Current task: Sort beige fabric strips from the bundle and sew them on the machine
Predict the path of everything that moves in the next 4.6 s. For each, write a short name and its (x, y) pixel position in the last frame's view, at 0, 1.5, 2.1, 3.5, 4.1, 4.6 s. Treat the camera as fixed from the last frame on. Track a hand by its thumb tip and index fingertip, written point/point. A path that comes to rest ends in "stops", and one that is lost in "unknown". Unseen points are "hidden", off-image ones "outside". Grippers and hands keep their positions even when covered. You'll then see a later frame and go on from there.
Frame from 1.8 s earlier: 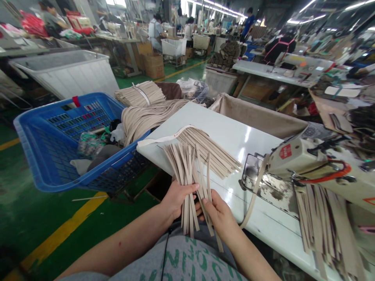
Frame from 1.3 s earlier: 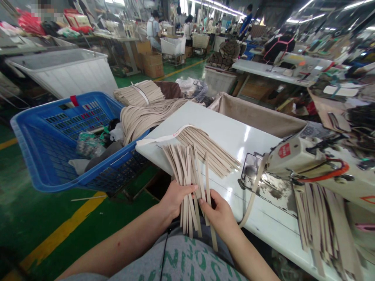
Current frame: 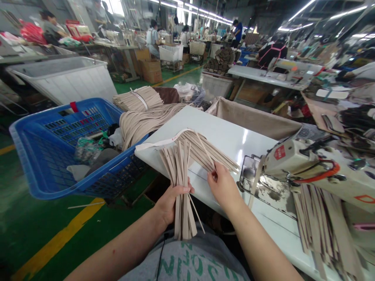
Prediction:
left hand: (189, 190)/(189, 182) (196, 188)/(192, 192) (194, 188)/(192, 186) (190, 187)/(188, 187) (196, 192)/(195, 188) (195, 192)/(194, 189)
right hand: (210, 173)/(210, 165) (198, 199)/(197, 198) (201, 199)/(199, 191) (200, 195)/(197, 191) (196, 201)/(194, 196) (200, 197)/(199, 204)

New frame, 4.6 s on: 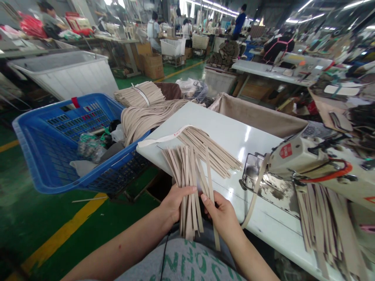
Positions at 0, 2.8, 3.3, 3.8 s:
small handful of beige fabric strips: (208, 190) (209, 174) (214, 188) (211, 190)
right hand: (202, 195)/(201, 201) (207, 174)/(205, 183) (213, 195)/(211, 194) (209, 193)/(209, 189)

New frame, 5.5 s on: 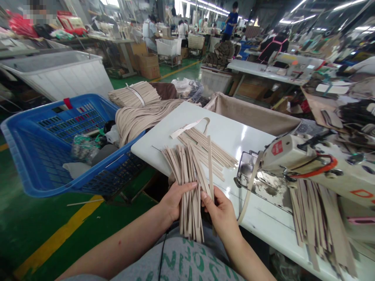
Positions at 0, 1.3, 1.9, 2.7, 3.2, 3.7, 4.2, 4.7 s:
bundle of beige fabric strips: (189, 189) (173, 186) (173, 184) (167, 180) (167, 180) (168, 179) (172, 179) (166, 177)
few beige fabric strips: hidden hidden (190, 160) (188, 152) (188, 156) (188, 157) (180, 167) hidden
left hand: (197, 185)/(197, 183) (182, 177)/(179, 173) (181, 176)/(178, 173) (174, 176)/(172, 172) (173, 175)/(171, 170) (174, 174)/(172, 169) (176, 174)/(177, 169) (173, 177)/(173, 172)
right hand: (202, 192)/(199, 187) (210, 172)/(212, 165) (210, 173)/(207, 174) (208, 162)/(208, 159) (211, 168)/(207, 168) (210, 172)/(205, 173) (190, 183)/(185, 176) (214, 154)/(216, 148)

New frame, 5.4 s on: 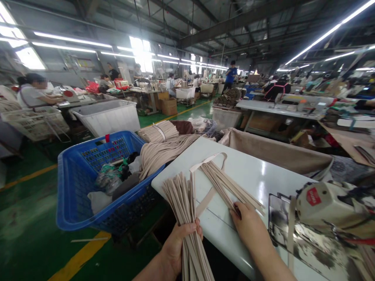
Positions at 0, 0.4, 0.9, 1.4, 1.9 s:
bundle of beige fabric strips: (188, 228) (189, 233) (191, 234) (195, 233) (199, 233)
pair of beige fabric strips: hidden hidden (226, 198) (234, 190) hidden
left hand: (195, 225)/(193, 220) (196, 225)/(194, 218) (198, 226)/(196, 219) (202, 225)/(198, 220) (209, 227)/(206, 219)
right hand: (232, 208)/(232, 204) (235, 206)/(234, 211) (239, 207)/(237, 207) (236, 206)/(230, 206) (222, 246)/(210, 217)

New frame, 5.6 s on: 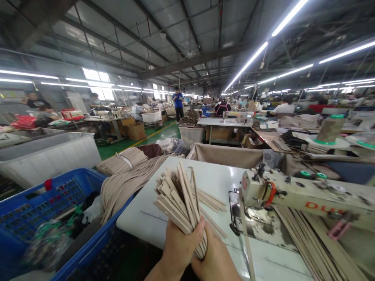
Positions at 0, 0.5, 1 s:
bundle of beige fabric strips: (184, 213) (201, 197) (199, 205)
left hand: (201, 219)/(197, 210) (212, 208)/(203, 187) (213, 217)/(198, 192)
right hand: (194, 252)/(196, 216) (188, 223)/(190, 199) (187, 223)/(186, 203)

